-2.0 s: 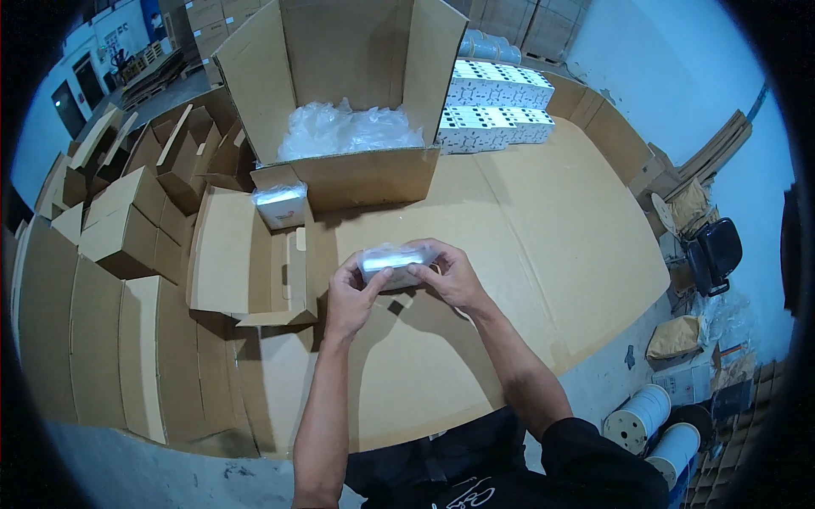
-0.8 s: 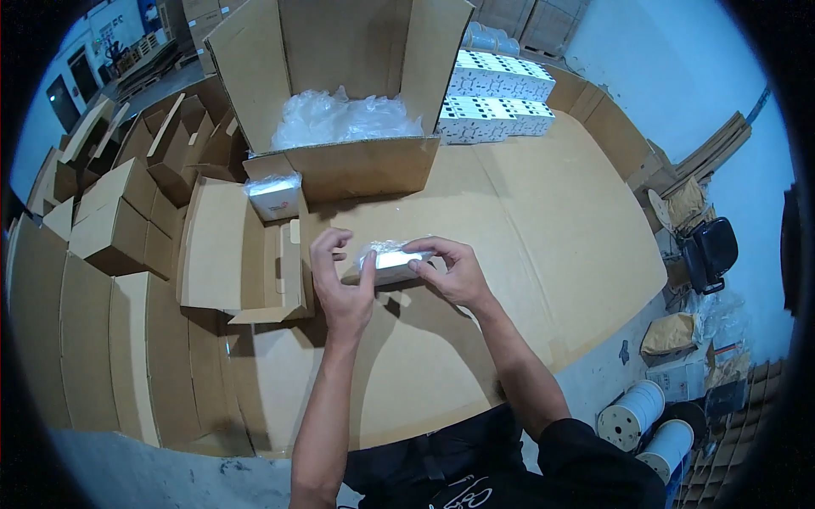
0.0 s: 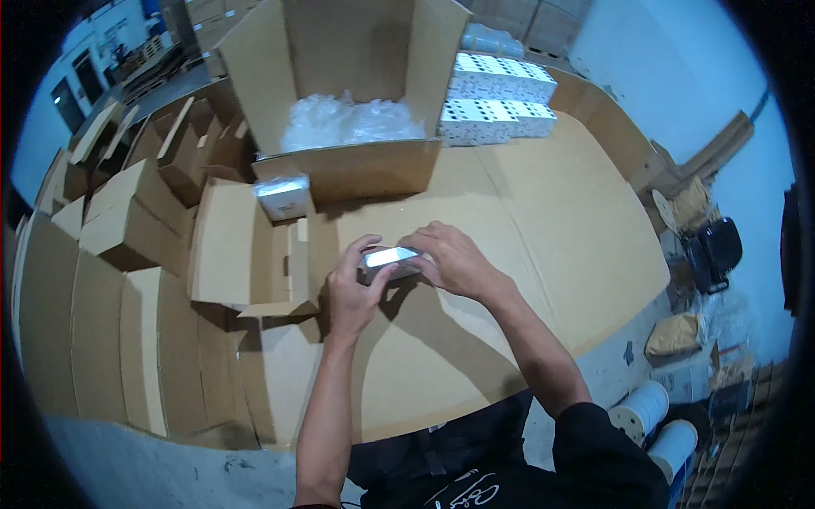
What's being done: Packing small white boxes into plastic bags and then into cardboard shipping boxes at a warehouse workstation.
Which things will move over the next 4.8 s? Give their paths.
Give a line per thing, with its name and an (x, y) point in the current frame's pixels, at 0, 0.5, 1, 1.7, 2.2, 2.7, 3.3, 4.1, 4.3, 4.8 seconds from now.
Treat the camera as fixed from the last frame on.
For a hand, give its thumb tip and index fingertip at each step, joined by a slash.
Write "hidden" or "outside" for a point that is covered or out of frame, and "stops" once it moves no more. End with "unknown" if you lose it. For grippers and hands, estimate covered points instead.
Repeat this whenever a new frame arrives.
small white box in clear plastic bag: (391, 263) (371, 198) (281, 203) (283, 207) (283, 199) stops
small white box with red logo: hidden hidden hidden hidden hidden hidden (502, 132) (459, 211) (415, 234) (397, 224)
left hand: (395, 267)/(378, 240) (398, 353)/(376, 322) (391, 386)/(376, 360) (389, 383)/(378, 360) (389, 380)/(375, 349) (385, 271)/(380, 247) (372, 243)/(372, 226) (378, 229)/(375, 219) (366, 220)/(379, 228) (378, 235)/(365, 216)
right hand: (415, 262)/(405, 246) (415, 199)/(410, 181) (322, 189)/(315, 178) (307, 196)/(304, 186) (353, 212)/(344, 190) (480, 191)/(478, 179) (503, 138)/(510, 118) (464, 219)/(467, 203) (423, 237)/(425, 220) (416, 236)/(419, 217)

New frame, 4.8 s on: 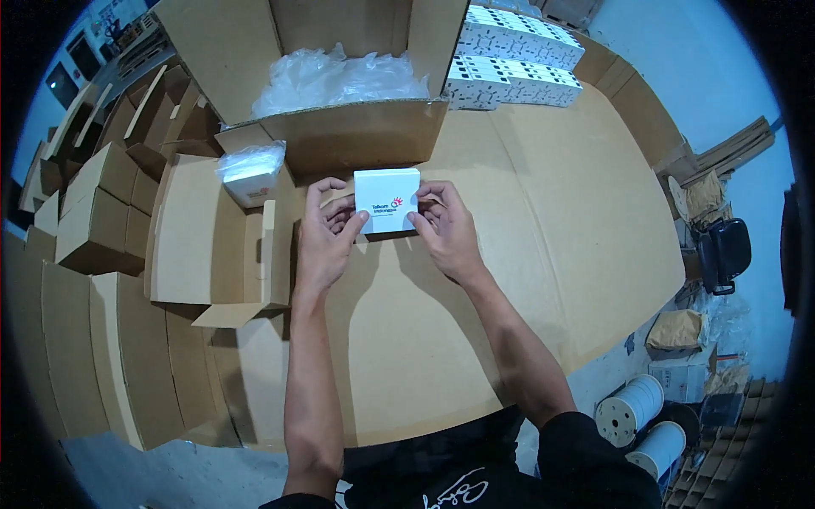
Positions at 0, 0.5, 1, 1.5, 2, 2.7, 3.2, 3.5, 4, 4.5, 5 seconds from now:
clear plastic bag: hidden hidden hidden hidden hidden (372, 13) (406, 276) (403, 290) (407, 278) (410, 290) (412, 297)
left hand: (365, 213)/(351, 189) (365, 223)/(349, 186) (360, 50)/(358, 40) (383, 85)/(388, 63) (375, 85)/(373, 84) outside (385, 262)/(387, 262) (369, 265)/(366, 260) (404, 302)/(378, 272) (409, 304)/(387, 278) (414, 304)/(380, 269)
right hand: (411, 213)/(415, 191) (419, 215)/(422, 180) (449, 217)/(448, 190) (440, 223)/(442, 201) (441, 224)/(441, 204) (448, 205)/(450, 195) (429, 262)/(422, 266) (434, 263)/(430, 271) (481, 228)/(477, 239) (417, 262)/(419, 248) (412, 274)/(404, 263)

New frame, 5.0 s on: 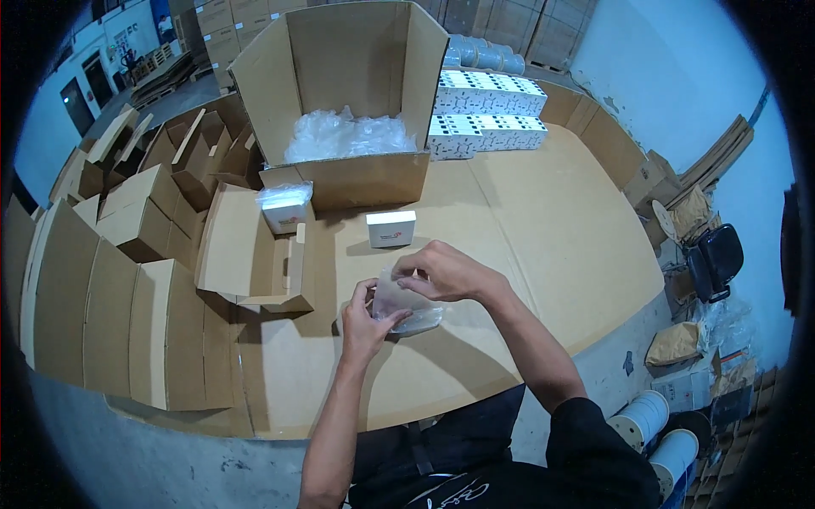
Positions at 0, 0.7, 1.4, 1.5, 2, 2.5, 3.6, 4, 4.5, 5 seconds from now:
small white box with red logo: (391, 229) (391, 229) (390, 230) (396, 231) (422, 208) (408, 224) (386, 273) (384, 260) (388, 257) (391, 256)
clear plastic bag: (407, 303) (408, 294) (400, 286) (399, 286) (398, 285) (396, 287) (385, 278) (385, 264) (392, 254) (392, 249)
left hand: (409, 311)/(382, 284) (413, 321)/(384, 284) (404, 312)/(380, 274) (401, 311)/(378, 274) (400, 309)/(378, 274) (398, 308)/(375, 274) (375, 274)/(367, 269) (369, 253)/(367, 255) (358, 241)/(366, 232) (376, 243)/(367, 223)
right hand: (406, 280)/(400, 273) (416, 232)/(405, 232) (406, 236)/(405, 205) (414, 237)/(413, 206) (444, 220)/(455, 212) (435, 231)/(445, 224) (409, 252)/(401, 247) (406, 231)/(393, 230) (422, 225)/(401, 220) (411, 242)/(407, 210)

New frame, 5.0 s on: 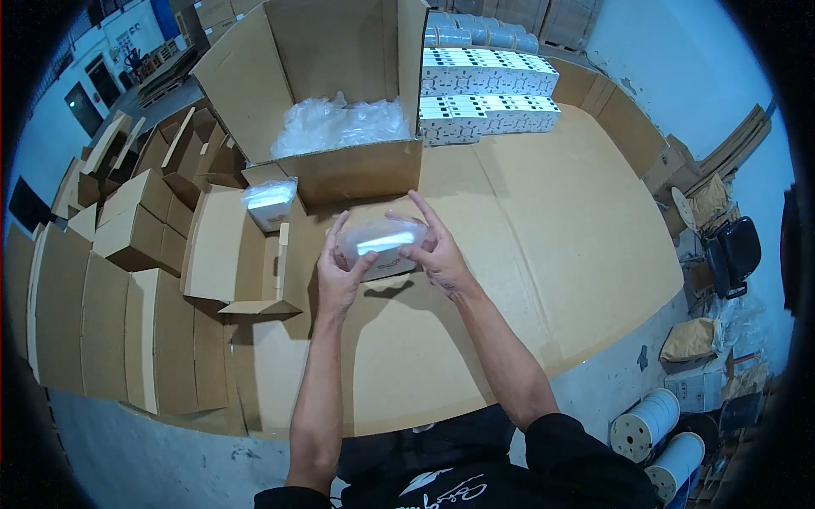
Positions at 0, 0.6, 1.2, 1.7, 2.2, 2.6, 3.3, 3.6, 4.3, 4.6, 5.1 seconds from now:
small white box with red logo: (385, 252) (383, 259) (389, 257) (391, 259) (388, 259) (388, 259) (287, 183) (271, 200) (268, 221) (264, 215) (268, 212)
clear plastic bag: (383, 247) (382, 255) (387, 253) (388, 256) (387, 258) (386, 259) (285, 180) (270, 198) (266, 218) (263, 211) (268, 208)
left hand: (364, 241)/(357, 218) (368, 250)/(367, 243) (369, 244)/(348, 231) (372, 249)/(364, 230) (378, 259)/(367, 237) (387, 263)/(369, 237) (354, 393)/(352, 384) (357, 394)/(353, 385) (353, 395)/(350, 387) (346, 392)/(344, 384) (375, 350)/(369, 319)
right hand: (402, 240)/(400, 203) (405, 243)/(409, 251) (419, 253)/(406, 225) (408, 256)/(398, 240) (410, 254)/(404, 240) (418, 255)/(410, 242) (325, 186)/(322, 172) (312, 187)/(310, 175) (293, 209)/(289, 199) (285, 218)/(290, 209) (442, 212)/(444, 192)

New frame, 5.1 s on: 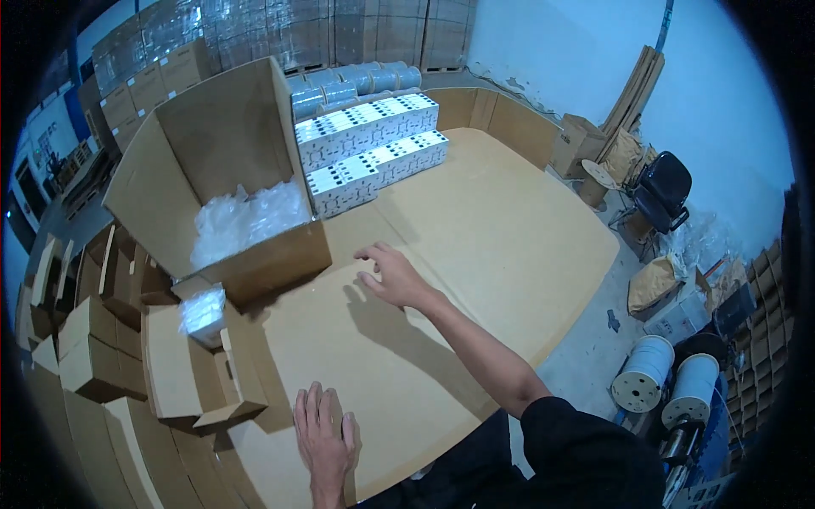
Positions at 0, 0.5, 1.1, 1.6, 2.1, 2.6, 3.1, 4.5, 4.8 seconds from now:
small white box with red logo: hidden (361, 190) (365, 203) (357, 275) (311, 309) stops
clear plastic bag: hidden hidden hidden hidden hidden hidden hidden (220, 183) (219, 163)
left hand: (346, 420)/(329, 395) (323, 337)/(313, 317) (321, 339)/(314, 319) (310, 323)/(296, 305) (300, 323)/(291, 310) (301, 325)/(290, 307) (306, 324)/(289, 309) (199, 180)/(197, 178) (197, 154)/(194, 151)
right hand: (361, 277)/(358, 257) (377, 214)/(376, 190) (379, 211)/(373, 193) (369, 281)/(367, 263) (341, 313)/(337, 305) (342, 309)/(346, 298) (355, 312)/(348, 297) (368, 308)/(359, 290) (369, 307)/(361, 291)

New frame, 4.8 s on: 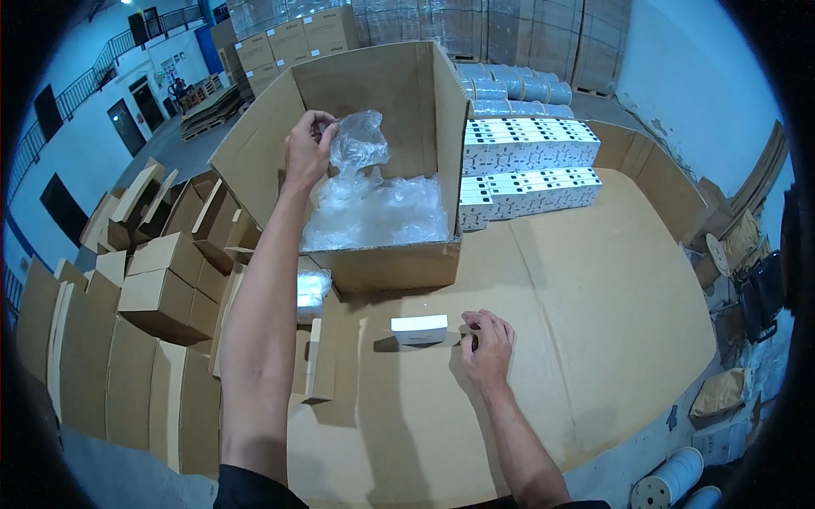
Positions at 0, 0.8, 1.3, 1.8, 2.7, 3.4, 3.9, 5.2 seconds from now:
clear plastic bag: (358, 141) (426, 398) (438, 403) (431, 395) (430, 401) (417, 396) (425, 399) (416, 388)
left hand: (335, 126)/(332, 121) (401, 378)/(390, 362) (418, 397)/(422, 393) (407, 390)/(414, 394) (404, 389)/(407, 391) (425, 409)/(406, 381) (428, 405)/(409, 385) (431, 407)/(399, 379)
right hand: (472, 336)/(471, 319) (440, 390)/(443, 384) (462, 374)/(455, 374) (447, 385)/(448, 387) (453, 371)/(447, 372) (437, 379)/(434, 381) (440, 370)/(440, 357) (432, 350)/(405, 337)

